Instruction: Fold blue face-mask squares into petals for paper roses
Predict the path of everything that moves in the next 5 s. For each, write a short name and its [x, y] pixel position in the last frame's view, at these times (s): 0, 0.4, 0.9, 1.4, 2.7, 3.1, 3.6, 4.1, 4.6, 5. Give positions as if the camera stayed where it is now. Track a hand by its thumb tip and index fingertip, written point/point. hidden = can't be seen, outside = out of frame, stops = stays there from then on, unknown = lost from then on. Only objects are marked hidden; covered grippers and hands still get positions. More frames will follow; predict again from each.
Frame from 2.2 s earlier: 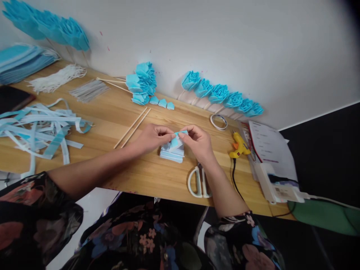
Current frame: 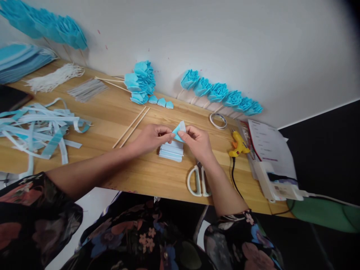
blue face-mask square: [179, 131] [178, 127] [179, 131] [181, 130] [178, 131] [180, 130] [179, 136] [177, 132] [174, 125] [174, 126]
left hand: [175, 135]/[169, 143] [172, 131]/[168, 140] [173, 135]/[168, 142] [172, 134]/[170, 142] [173, 134]/[170, 139] [172, 132]/[170, 137] [177, 139]/[171, 144] [176, 136]/[171, 140] [174, 129]/[166, 134] [174, 131]/[167, 137]
right hand: [178, 132]/[179, 137] [178, 133]/[180, 138] [176, 134]/[179, 139] [178, 132]/[181, 137] [179, 131]/[181, 138] [179, 130]/[183, 137] [177, 133]/[179, 137] [175, 134]/[181, 140] [180, 134]/[176, 125] [178, 135]/[176, 135]

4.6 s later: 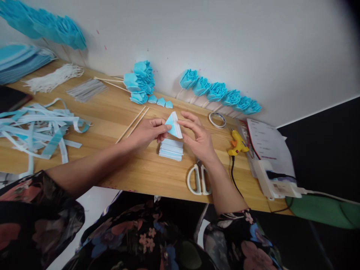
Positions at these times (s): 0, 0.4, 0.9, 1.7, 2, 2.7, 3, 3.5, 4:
blue face-mask square: [174, 124] [173, 125] [174, 127] [176, 135] [175, 138] [174, 134] stops
left hand: [174, 128]/[165, 134] [174, 130]/[167, 136] [174, 131]/[167, 137] [175, 140]/[168, 143] [176, 142]/[168, 144] [177, 136]/[169, 139] [177, 133]/[169, 138] [174, 134]/[168, 139] [174, 131]/[169, 136]
right hand: [180, 133]/[176, 124] [177, 134]/[175, 134] [177, 132]/[178, 128] [174, 136]/[175, 134] [178, 135]/[177, 134] [180, 134]/[170, 133] [179, 135]/[170, 133] [178, 130]/[177, 137] [177, 131]/[179, 137]

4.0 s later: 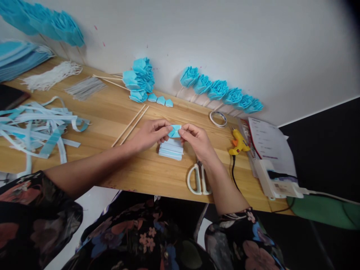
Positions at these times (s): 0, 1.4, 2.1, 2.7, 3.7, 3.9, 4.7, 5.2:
blue face-mask square: [175, 131] [173, 133] [173, 130] [173, 133] [174, 138] stops
small white tape strip: hidden hidden hidden [203, 153] [178, 137] stops
left hand: [174, 130]/[169, 135] [173, 134]/[169, 136] [172, 132]/[169, 134] [174, 135]/[169, 137] [175, 140]/[170, 142] [175, 141]/[170, 143] [175, 140]/[170, 142] [174, 134]/[170, 138]
right hand: [178, 130]/[179, 136] [175, 132]/[178, 137] [206, 154]/[204, 154] [205, 155]/[203, 156] [183, 143]/[175, 139] [182, 141]/[175, 139] stops

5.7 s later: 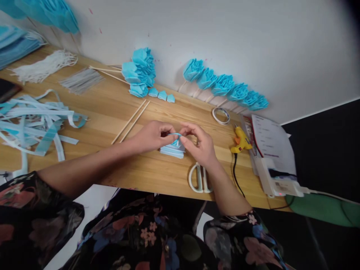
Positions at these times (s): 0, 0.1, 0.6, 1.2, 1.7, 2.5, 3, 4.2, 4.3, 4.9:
blue face-mask square: [176, 140] [177, 138] [179, 131] [178, 130] [177, 125] [180, 129] [181, 130] [177, 129] stops
small white tape strip: hidden hidden hidden hidden [199, 146] [209, 145] [189, 135] [180, 134] stops
left hand: [177, 136]/[172, 142] [179, 134]/[171, 140] [179, 135]/[173, 138] [179, 134]/[172, 137] [177, 128]/[169, 135] [180, 132]/[173, 140] [180, 133]/[175, 142] [180, 137]/[174, 140] [180, 136]/[174, 139] [176, 130]/[175, 139]
right hand: [182, 137]/[179, 125] [181, 137]/[178, 125] [185, 133]/[183, 121] [191, 129]/[189, 117] [207, 148]/[204, 146] [211, 146]/[208, 147] [193, 139]/[189, 139] [186, 137]/[181, 138] [185, 137]/[181, 138] [185, 137]/[179, 133]

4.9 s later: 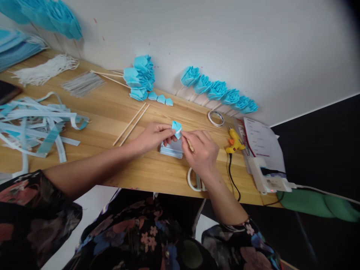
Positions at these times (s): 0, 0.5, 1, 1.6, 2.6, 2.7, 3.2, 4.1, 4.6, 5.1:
blue face-mask square: [177, 130] [181, 134] [181, 131] [180, 134] [180, 134] [180, 134] [181, 138] [181, 142] [180, 141] [179, 139]
small white tape strip: hidden hidden hidden hidden [197, 145] [196, 146] [203, 142] [187, 139] [184, 140] hidden
left hand: [176, 131]/[174, 140] [178, 134]/[173, 142] [179, 138]/[172, 140] [179, 135]/[172, 140] [179, 136]/[172, 142] [180, 137]/[172, 142] [181, 139]/[173, 147] [181, 142]/[173, 149] [181, 141]/[174, 148] [180, 137]/[174, 145]
right hand: [184, 138]/[179, 134] [188, 136]/[184, 123] [180, 137]/[178, 123] [183, 137]/[179, 124] [199, 147]/[196, 148] [200, 147]/[197, 148] [208, 144]/[203, 141] [192, 143]/[186, 140] [189, 144]/[181, 140] [188, 145]/[182, 137]

